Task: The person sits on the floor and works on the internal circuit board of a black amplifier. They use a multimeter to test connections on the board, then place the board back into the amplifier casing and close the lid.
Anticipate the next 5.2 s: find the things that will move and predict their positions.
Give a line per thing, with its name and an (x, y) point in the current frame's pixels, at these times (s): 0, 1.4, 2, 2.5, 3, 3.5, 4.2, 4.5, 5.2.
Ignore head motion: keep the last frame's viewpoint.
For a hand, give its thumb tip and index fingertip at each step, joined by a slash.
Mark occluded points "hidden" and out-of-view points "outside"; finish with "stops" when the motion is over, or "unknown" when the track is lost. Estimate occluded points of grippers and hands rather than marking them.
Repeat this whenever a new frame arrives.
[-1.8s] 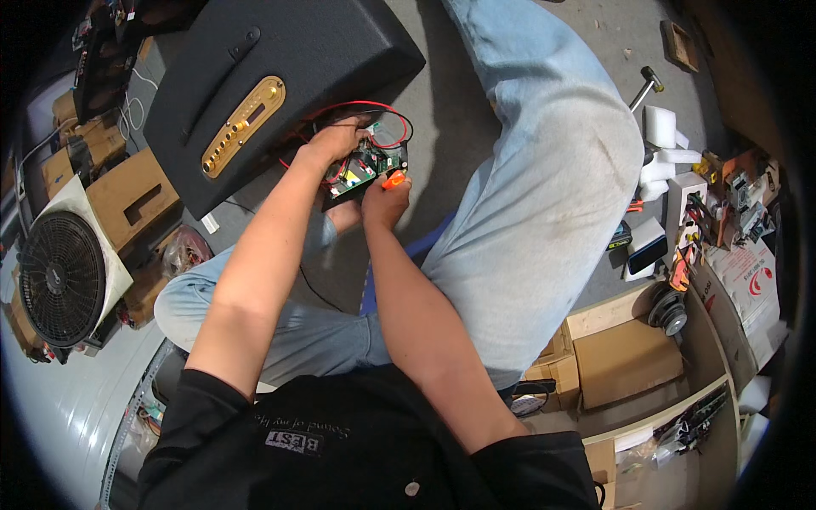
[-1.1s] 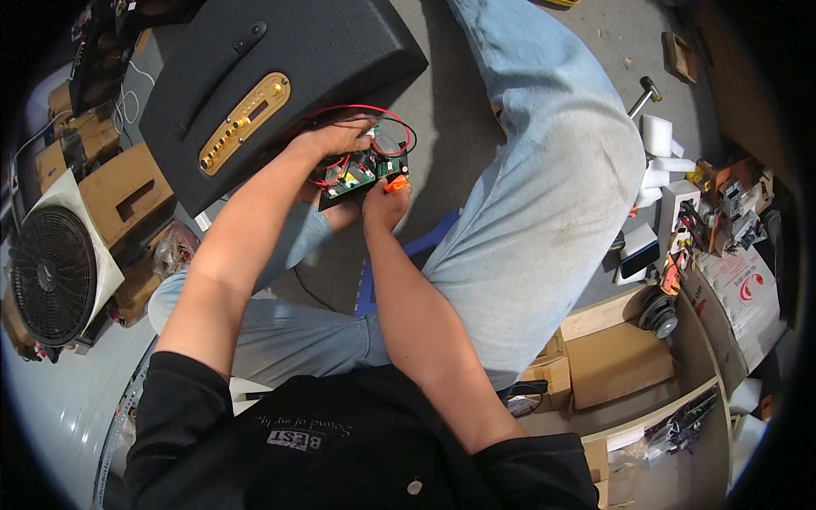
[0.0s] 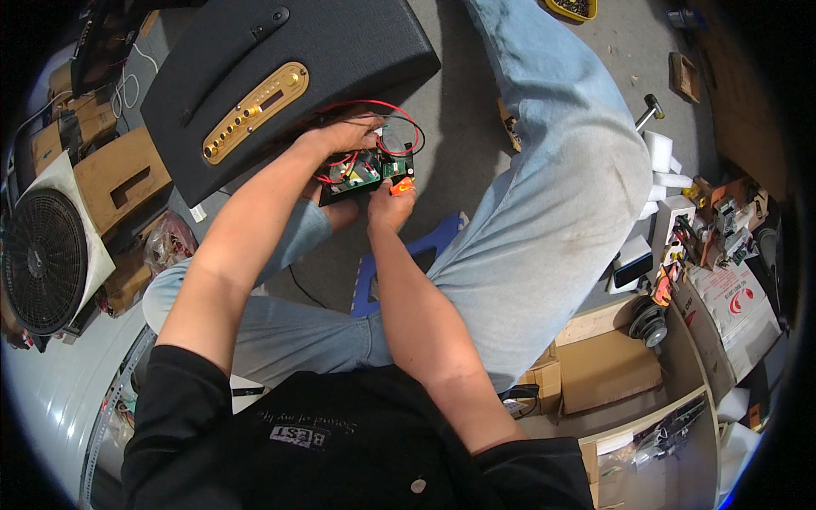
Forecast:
green circuit board with red wires: (365, 172) (379, 139) (388, 196) (371, 189) (361, 205) (333, 180) (329, 130) (346, 166) (302, 200)
small orange glue bottle: (402, 186) (447, 160) (465, 205) (457, 198) (448, 210) (423, 187) (410, 139) (438, 183) (402, 229)
gray ribbon cable with white plug: hidden hidden (282, 136) (271, 156) (312, 131) (249, 191) (256, 192) (261, 164) (228, 177)
left hand: (372, 140)/(382, 125) (319, 152)/(306, 143) (290, 142)/(292, 140) (287, 175)/(288, 176) (319, 124)/(323, 136) (252, 173)/(259, 188) (247, 173)/(259, 186) (265, 172)/(277, 179) (249, 175)/(243, 179)
right hand: (389, 180)/(399, 185) (408, 158)/(420, 152) (421, 207)/(428, 200) (410, 201)/(415, 201) (406, 211)/(407, 211) (379, 192)/(382, 187) (369, 146)/(373, 145) (390, 188)/(395, 184) (350, 230)/(352, 223)

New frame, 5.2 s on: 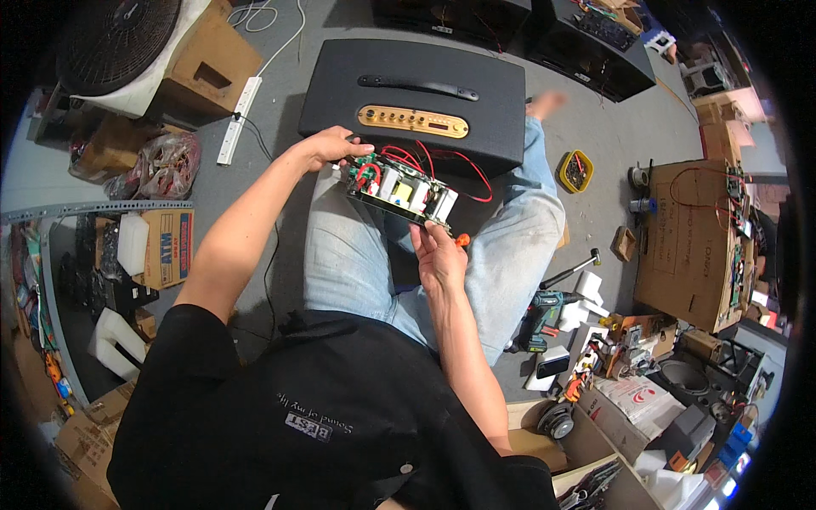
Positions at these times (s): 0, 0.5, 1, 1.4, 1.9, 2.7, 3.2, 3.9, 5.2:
green circuit board with red wires: (400, 190) (418, 197) (427, 194) (433, 201) (429, 208) (418, 206) (419, 200) (412, 215) (404, 215)
small orange glue bottle: (462, 240) (476, 235) (474, 234) (461, 228) (472, 221) hidden hidden hidden hidden
gray ribbon cable with white plug: (353, 139) (358, 159) (363, 162) (376, 163) (375, 169) (371, 168) (377, 162) (371, 161) hidden
left hand: (372, 150)/(358, 150) (375, 159)/(369, 168) (377, 161)/(369, 170) (391, 165)/(381, 167) (391, 169)/(380, 175) (385, 171)/(377, 181) (388, 169)/(382, 176) (365, 176)/(367, 186) (346, 169)/(345, 159)
right hand: (428, 224)/(427, 223) (446, 221)/(448, 221) (445, 221)/(446, 221) (445, 215)/(444, 225) (448, 216)/(457, 221) (412, 225)/(413, 219) (414, 226)/(415, 215) (407, 234)/(411, 226) (395, 207)/(398, 197)

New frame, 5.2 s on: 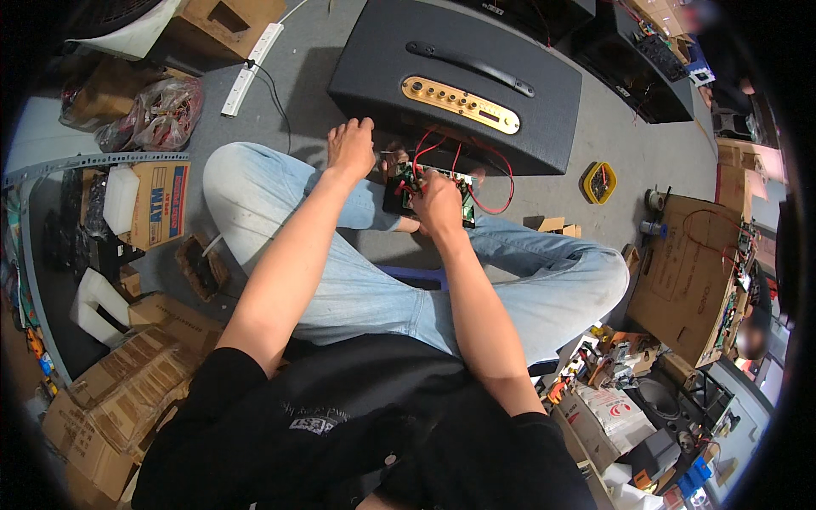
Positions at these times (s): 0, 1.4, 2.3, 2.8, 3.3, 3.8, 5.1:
small orange glue bottle: hidden (458, 167) (466, 162) (546, 131) stops
thin black wire with white plug: (386, 153) (445, 150) (447, 151) (398, 122) (390, 118) (395, 156) (416, 160)
left hand: (373, 140)/(373, 129) (438, 150)/(437, 147) (438, 150)/(438, 149) (389, 120)/(394, 114) (389, 124)/(398, 118) (390, 162)/(383, 162) (416, 173)/(407, 150)
right hand: (422, 190)/(427, 180) (457, 172)/(457, 171) (472, 166)/(476, 162) (547, 135)/(556, 133) (401, 131)/(400, 118) (404, 157)/(402, 152) (430, 177)/(433, 174)

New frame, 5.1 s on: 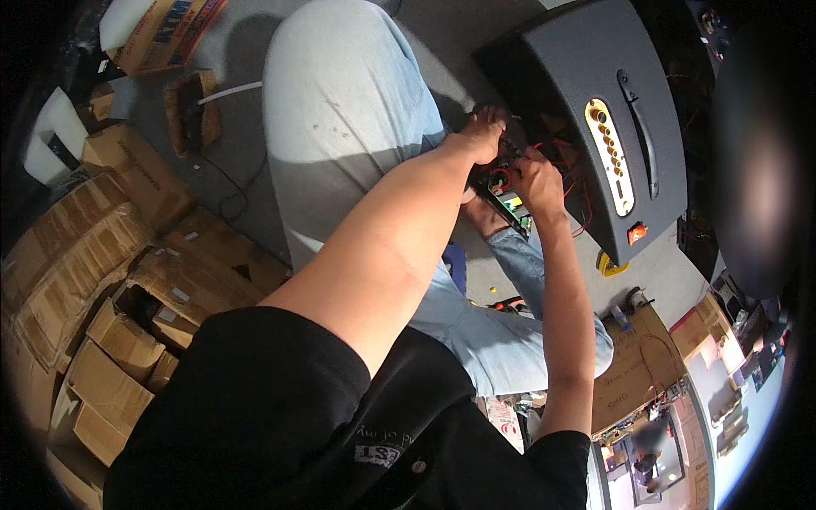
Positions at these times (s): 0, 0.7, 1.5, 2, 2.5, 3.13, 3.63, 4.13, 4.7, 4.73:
green circuit board with red wires: (505, 194) (522, 205) (529, 205) (529, 205) (528, 204) (530, 205) (532, 202) (521, 191) (524, 196) (527, 197)
thin black wire with white plug: (513, 144) (536, 163) hidden hidden hidden hidden hidden hidden hidden hidden
left hand: (497, 150)/(501, 119) (521, 173)/(524, 157) (520, 164)/(517, 151) (521, 165)/(520, 144) (530, 177)/(529, 170) (537, 180)/(531, 172) (530, 176)/(527, 169) (519, 160)/(515, 143) (532, 180)/(530, 167) (533, 180)/(529, 168)
right hand: (515, 171)/(518, 169) (537, 180)/(538, 183) (537, 195)/(542, 191) (539, 193)/(541, 188) (537, 184)/(543, 179) (538, 189)/(542, 186) (538, 189)/(543, 180) (529, 185)/(533, 169) (544, 196)/(547, 186) (549, 200)/(551, 190)

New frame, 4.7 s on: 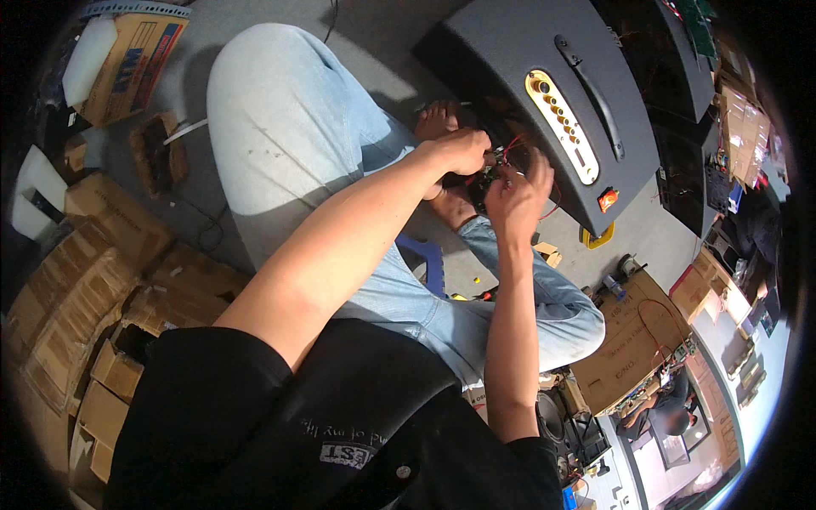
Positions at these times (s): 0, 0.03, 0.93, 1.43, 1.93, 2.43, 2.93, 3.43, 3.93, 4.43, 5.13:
green circuit board with red wires: (485, 182) (488, 183) (469, 177) (483, 189) (499, 210) (489, 198) (492, 201) (479, 189) (492, 203) (488, 197) (500, 213)
gray ribbon cable with white plug: hidden hidden hidden hidden (492, 105) (491, 112) (494, 132) (478, 126) (460, 101) (507, 137) (510, 130)
left hand: (490, 165)/(488, 153) (491, 164)/(486, 153) (448, 137)/(452, 131) (480, 110)/(474, 110) (504, 116)/(491, 107) (475, 116)/(454, 109) (466, 133)/(475, 118) (467, 152)/(466, 142) (434, 115)/(431, 109) (483, 150)/(501, 136) (504, 125)/(506, 125)
right hand: (505, 179)/(506, 169) (510, 182)/(511, 171) (458, 215)/(463, 204) (466, 204)/(470, 190) (468, 205)/(469, 187) (470, 209)/(478, 199) (474, 189)/(482, 167) (483, 170)/(486, 165) (501, 178)/(502, 172) (509, 189)/(510, 180) (613, 195)/(620, 196)

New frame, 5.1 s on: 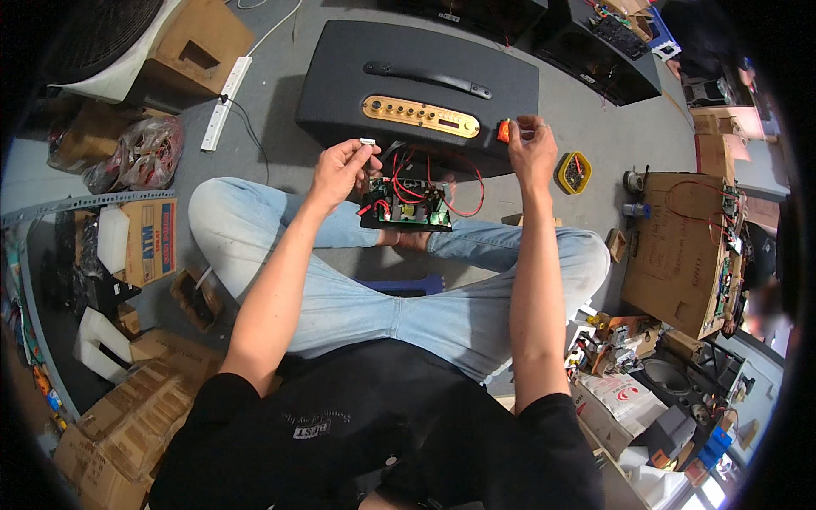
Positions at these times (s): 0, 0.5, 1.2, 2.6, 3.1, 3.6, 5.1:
small orange glue bottle: (505, 130) (508, 127) (418, 176) (421, 175) (428, 171) (431, 168) (497, 128)
gray ribbon cable with white plug: (383, 149) (407, 149) (402, 152) (402, 151) (403, 151) (402, 150) (380, 158)
left hand: (372, 150)/(380, 148) (396, 160)/(399, 162) (403, 172)/(397, 171) (400, 168)/(397, 169) (401, 169)/(398, 170) (402, 170)/(400, 170) (376, 160)/(380, 149)
right hand: (510, 126)/(520, 121) (498, 128)/(508, 130) (417, 178)/(421, 182) (420, 175)/(426, 179) (423, 173)/(430, 175) (426, 172)/(433, 173) (398, 148)/(386, 143)

